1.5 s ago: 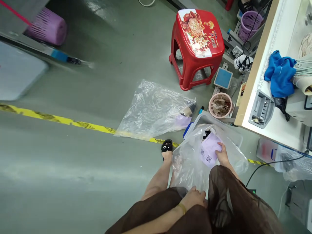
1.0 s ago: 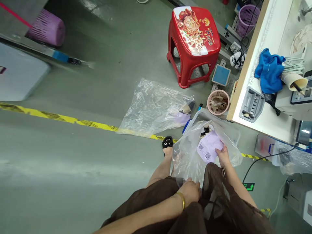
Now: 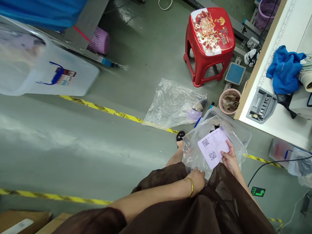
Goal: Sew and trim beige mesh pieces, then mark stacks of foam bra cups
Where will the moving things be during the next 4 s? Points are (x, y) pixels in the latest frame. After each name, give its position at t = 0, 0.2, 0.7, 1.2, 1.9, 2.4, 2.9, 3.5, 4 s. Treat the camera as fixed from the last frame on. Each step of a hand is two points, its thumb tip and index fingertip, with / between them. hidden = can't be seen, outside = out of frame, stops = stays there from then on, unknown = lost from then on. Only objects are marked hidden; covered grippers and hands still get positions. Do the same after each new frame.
clear plastic bag with fabric pieces and purple slip: (211, 148) (213, 146) (215, 149) (221, 148) (221, 149) (236, 168) hidden outside outside
left hand: (200, 186)/(200, 187) (199, 184)/(200, 187) (193, 138)/(187, 130) (199, 138)/(197, 139) (207, 132)/(206, 135) (214, 181)/(202, 170) unknown
right hand: (221, 151)/(226, 141) (221, 151)/(226, 142) (210, 178)/(212, 167) (223, 180)/(223, 172) (226, 185)/(220, 179) (245, 195)/(241, 194) unknown

